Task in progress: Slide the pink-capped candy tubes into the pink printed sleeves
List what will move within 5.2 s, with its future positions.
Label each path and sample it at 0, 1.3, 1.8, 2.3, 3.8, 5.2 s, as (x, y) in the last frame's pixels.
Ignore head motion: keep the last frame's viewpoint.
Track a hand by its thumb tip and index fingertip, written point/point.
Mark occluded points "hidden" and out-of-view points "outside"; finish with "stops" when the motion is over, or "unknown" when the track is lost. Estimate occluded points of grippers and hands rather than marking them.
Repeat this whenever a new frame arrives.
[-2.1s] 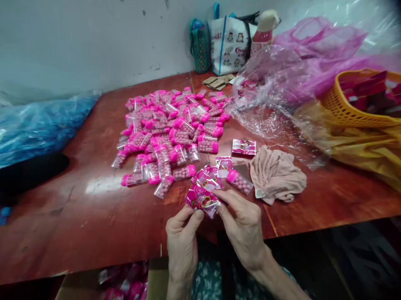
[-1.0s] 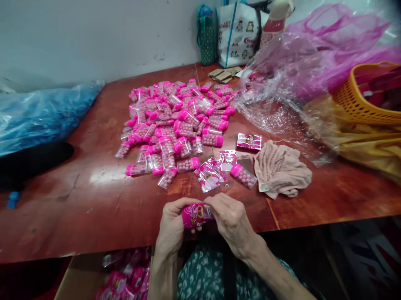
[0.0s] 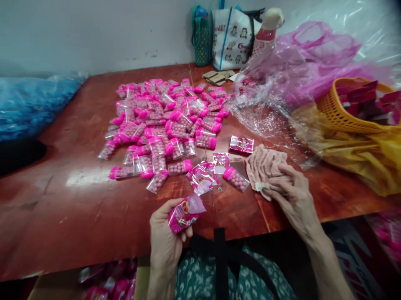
pink printed sleeve: (186, 213) (199, 216) (202, 223) (163, 212) (160, 193) (192, 217)
pink-capped candy tube: (236, 178) (236, 178) (236, 178) (236, 178) (229, 183) (235, 217)
left hand: (187, 207)/(185, 203) (199, 211)/(196, 204) (203, 217)/(207, 213) (168, 213)/(168, 206) (165, 193)/(163, 188) (190, 213)/(192, 207)
right hand: (267, 186)/(267, 181) (219, 215)/(217, 215) (213, 210)/(207, 208) (244, 195)/(240, 190) (226, 189)/(225, 182) (228, 220)/(226, 216)

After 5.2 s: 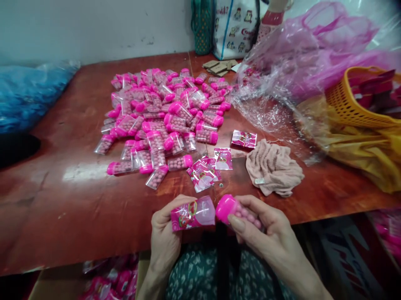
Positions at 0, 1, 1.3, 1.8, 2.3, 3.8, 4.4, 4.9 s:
pink printed sleeve: (193, 214) (199, 205) (197, 196) (199, 191) (199, 188) (195, 184) (198, 181) (199, 180)
pink-capped candy tube: (239, 215) (227, 210) (223, 210) (222, 207) (218, 205) (209, 203) (209, 202) (204, 202)
left hand: (191, 210)/(193, 203) (172, 206)/(192, 195) (205, 200)/(203, 195) (204, 194)/(209, 193) (201, 191)/(213, 189) (202, 195)/(211, 190) (200, 195)/(208, 190) (204, 201)/(209, 195)
right hand: (232, 218)/(229, 213) (217, 215)/(212, 204) (211, 215)/(211, 213) (212, 210)/(218, 219) (209, 209)/(208, 212) (211, 215)/(205, 211) (210, 210)/(204, 213) (220, 203)/(220, 195)

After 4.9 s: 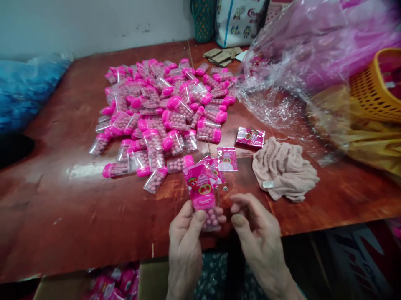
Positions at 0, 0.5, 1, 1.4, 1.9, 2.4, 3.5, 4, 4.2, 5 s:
pink printed sleeve: (200, 186) (230, 189) (249, 197) (230, 187) (229, 185) (241, 198) (230, 189) (231, 188) (222, 195) (205, 201)
pink-capped candy tube: (207, 212) (221, 212) (231, 216) (221, 209) (219, 207) (228, 213) (218, 206) (225, 204) (222, 214) (217, 222)
left hand: (206, 210)/(211, 203) (226, 219)/(225, 210) (233, 226)/(234, 216) (224, 212)/(229, 210) (223, 210)/(226, 211) (234, 215)/(234, 207) (222, 206)/(213, 193) (209, 203)/(212, 195) (216, 207)/(215, 200) (209, 219)/(213, 221)
right hand: (225, 214)/(225, 203) (222, 204)/(221, 206) (226, 206)/(226, 209) (224, 205)/(221, 206) (223, 206)/(217, 205) (220, 203)/(222, 209) (222, 204)/(214, 206) (222, 208)/(216, 199) (223, 223)/(215, 211) (219, 237)/(215, 240)

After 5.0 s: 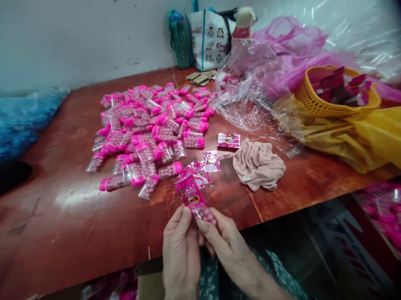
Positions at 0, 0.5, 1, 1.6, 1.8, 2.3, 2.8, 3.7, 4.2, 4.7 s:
pink printed sleeve: (190, 196) (194, 191) (191, 199) (192, 199) (188, 200) (190, 209) (187, 210) (189, 208) (197, 211) (184, 207)
pink-capped candy tube: (201, 212) (200, 212) (198, 221) (197, 213) (195, 214) (198, 216) (193, 215) (192, 210) (200, 214) (187, 209)
left hand: (194, 209)/(197, 211) (191, 209)/(197, 212) (186, 207)/(207, 204) (190, 207)/(204, 200) (188, 205)/(201, 199) (198, 215)/(207, 209) (190, 213)/(190, 209) (182, 206)/(171, 192) (194, 209)/(187, 201) (173, 202)/(171, 202)
right hand: (202, 222)/(201, 229) (202, 214)/(197, 228) (204, 216)/(196, 237) (202, 214)/(198, 231) (198, 221)/(195, 238) (199, 223)/(200, 238) (196, 223)/(201, 241) (190, 224)/(194, 212) (195, 224)/(198, 222) (196, 218)/(192, 223)

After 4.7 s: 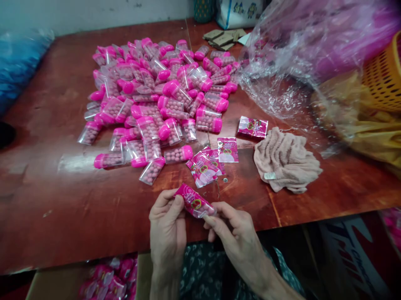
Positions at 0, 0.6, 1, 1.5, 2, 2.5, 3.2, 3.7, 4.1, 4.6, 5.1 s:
pink printed sleeve: (194, 202) (197, 193) (202, 193) (194, 197) (189, 196) (185, 205) (197, 221) (189, 212) (197, 211) (177, 207) (192, 207)
pink-capped candy tube: (197, 204) (201, 198) (205, 198) (196, 199) (191, 197) (187, 207) (197, 221) (189, 212) (194, 213) (175, 208) (191, 208)
left hand: (182, 195)/(179, 194) (203, 202)/(198, 199) (199, 200)/(197, 210) (197, 194)/(191, 190) (188, 191)/(183, 191) (185, 200)/(181, 206) (195, 210)/(190, 212) (185, 211)/(185, 216) (200, 214)/(193, 219) (175, 213)/(168, 217) (192, 213)/(183, 216)
right hand: (208, 216)/(202, 220) (212, 207)/(207, 216) (213, 208)/(207, 220) (204, 216)/(201, 212) (206, 219)/(203, 206) (207, 231)/(204, 223) (225, 228)/(209, 220) (213, 230)/(206, 225) (219, 224)/(210, 222) (235, 208)/(233, 203) (228, 205)/(223, 210)

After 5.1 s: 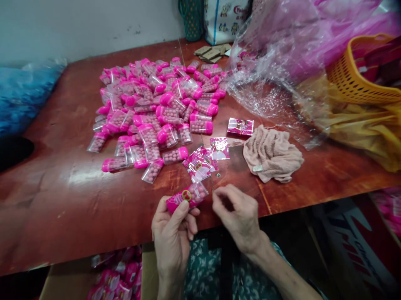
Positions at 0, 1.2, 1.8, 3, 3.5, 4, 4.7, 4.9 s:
pink printed sleeve: (187, 197) (196, 202) (194, 199) (163, 200) hidden hidden hidden hidden
pink-capped candy tube: (186, 198) (195, 201) (193, 199) (163, 200) hidden hidden hidden hidden
pink-capped candy tube: (175, 155) (175, 155) (175, 155) (175, 155) (175, 155) (175, 155) (166, 171) (170, 181)
left hand: (187, 202)/(180, 205) (208, 205)/(203, 206) (199, 206)/(199, 205) (159, 199)/(160, 207) unknown
right hand: (220, 195)/(215, 199) (209, 202)/(208, 206) (205, 208)/(206, 209) (203, 209)/(200, 211) (256, 166)/(262, 155) (265, 162)/(263, 169) (264, 160)/(264, 170) (256, 166)/(261, 159)

